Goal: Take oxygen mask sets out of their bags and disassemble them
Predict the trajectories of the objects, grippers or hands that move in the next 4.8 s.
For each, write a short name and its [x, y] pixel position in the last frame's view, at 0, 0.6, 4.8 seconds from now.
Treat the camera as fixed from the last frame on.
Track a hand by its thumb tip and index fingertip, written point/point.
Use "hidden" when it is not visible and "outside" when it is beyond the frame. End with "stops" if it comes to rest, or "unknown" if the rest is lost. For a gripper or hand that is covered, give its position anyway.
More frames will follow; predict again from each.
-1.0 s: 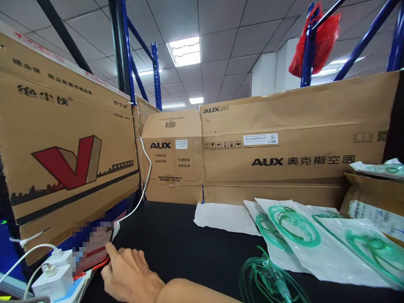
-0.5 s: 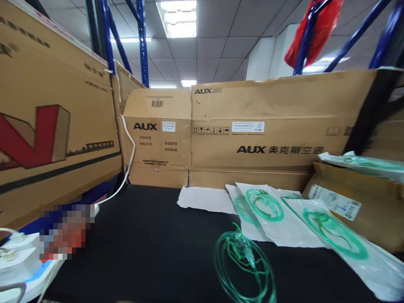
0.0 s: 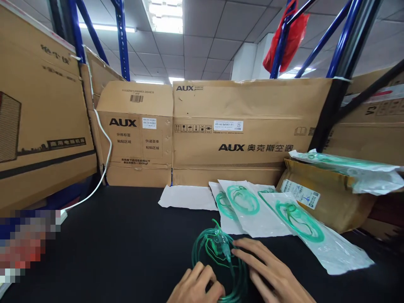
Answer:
coiled green oxygen tubing: [218, 264] [205, 266] [149, 195]
clear green oxygen mask: [220, 245] [217, 263] [223, 233]
green elastic strap: [216, 255] [205, 254] [123, 243]
left hand: [223, 299]/[215, 292] [216, 299]/[202, 286] [113, 231]/[126, 223]
right hand: [250, 264]/[231, 245] [228, 268]/[208, 254] [223, 240]/[214, 224]

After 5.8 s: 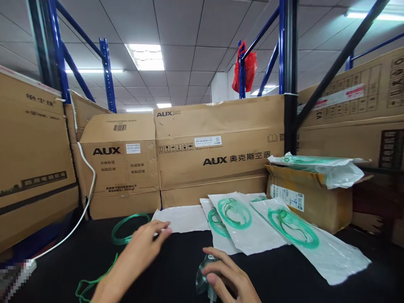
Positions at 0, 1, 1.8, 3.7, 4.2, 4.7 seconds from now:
clear green oxygen mask: [208, 276] [202, 275] [214, 276] [150, 238] [156, 243] [156, 243]
small metal nose clip: hidden [197, 275] [206, 269] [148, 294] stops
left hand: [167, 231]/[170, 227] [198, 270]/[204, 282] [208, 275]/[210, 284] unknown
right hand: [208, 272]/[202, 280] [205, 278]/[199, 258] [210, 272]/[204, 256] [148, 246]/[150, 235] [246, 254]/[244, 263] [262, 248]/[251, 229]

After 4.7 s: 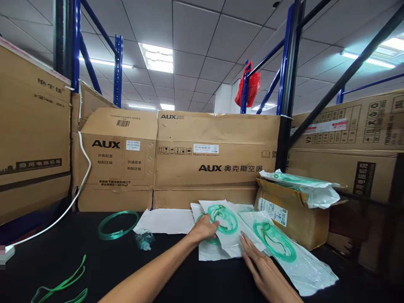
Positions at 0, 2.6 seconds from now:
white and clear mask bag: [226, 226] [165, 223]
coiled green oxygen tubing: [223, 219] outside
left hand: [221, 223]/[217, 220] [193, 228]/[191, 225]
right hand: [244, 256]/[236, 237] [201, 298]/[193, 293]

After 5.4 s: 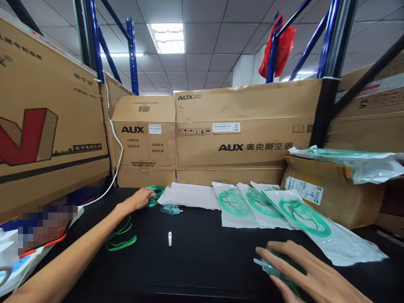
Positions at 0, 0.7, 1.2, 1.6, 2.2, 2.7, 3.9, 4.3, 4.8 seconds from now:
clear green oxygen mask: [271, 267] [261, 274] [235, 261] [220, 260] [219, 241] [224, 226] [223, 232] [231, 260] [236, 253]
green elastic strap: [292, 287] [280, 295] [258, 282] [243, 273] [223, 261] [207, 245] [210, 248] [214, 265] [208, 254]
left hand: [157, 193]/[156, 189] [167, 196]/[168, 191] [171, 193]/[171, 188] [180, 201]/[176, 204] [192, 210]/[194, 211] [224, 229]/[221, 232] [213, 234]/[213, 244] [201, 266]/[194, 271] [197, 253]/[197, 260]
right hand: [276, 280]/[257, 251] [261, 290]/[246, 260] [237, 278]/[223, 245] [222, 279]/[211, 250] [222, 245]/[214, 231] [222, 225]/[216, 217] [217, 244]/[215, 224] [228, 281]/[219, 252] [233, 265]/[227, 241]

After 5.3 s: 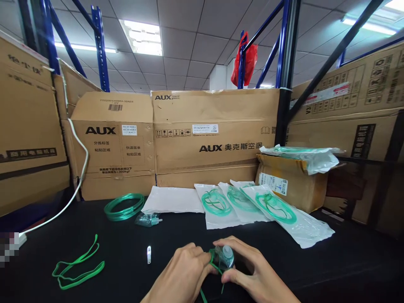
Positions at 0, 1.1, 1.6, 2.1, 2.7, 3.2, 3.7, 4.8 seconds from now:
clear green oxygen mask: [224, 258] [208, 246] [192, 231] [199, 225] [202, 232] [198, 231] [200, 230] [197, 232]
green elastic strap: [210, 271] [116, 238] [94, 247] stops
small metal nose clip: hidden hidden [191, 221] [194, 227] [199, 226] [199, 222] [200, 221] [197, 228]
left hand: [211, 265]/[214, 280] [125, 236]/[127, 223] [195, 234]/[190, 230] [193, 222]/[193, 234] [198, 225]/[197, 224] [199, 225]/[203, 230] [199, 223]/[203, 230] [195, 229]/[195, 235]
right hand: [218, 278]/[212, 248] [209, 252]/[202, 233] [199, 226]/[192, 213] [199, 229]/[195, 213] [201, 228]/[194, 225] [201, 224]/[193, 214] [204, 224]/[194, 216] [198, 225]/[192, 217]

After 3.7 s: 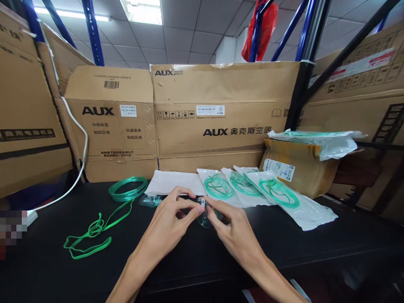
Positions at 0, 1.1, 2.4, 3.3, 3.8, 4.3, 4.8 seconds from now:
clear green oxygen mask: [150, 201] [150, 201] [150, 201] [151, 201] [144, 204] [131, 208] [131, 208]
clear green oxygen mask: [205, 212] [201, 214] [167, 209] [158, 202] [153, 205] stops
small metal nose clip: [203, 203] [199, 210] [143, 235] stops
left hand: [202, 205]/[206, 212] [198, 211]/[198, 216] [146, 216]/[155, 205] [149, 206]/[162, 193] [172, 201]/[174, 185] [204, 193]/[202, 188] [205, 192]/[203, 187]
right hand: [207, 207]/[197, 198] [201, 207]/[195, 199] [177, 217]/[170, 205] [163, 208]/[162, 198] [195, 217]/[194, 219] [237, 212]/[230, 210] [220, 207]/[216, 195]

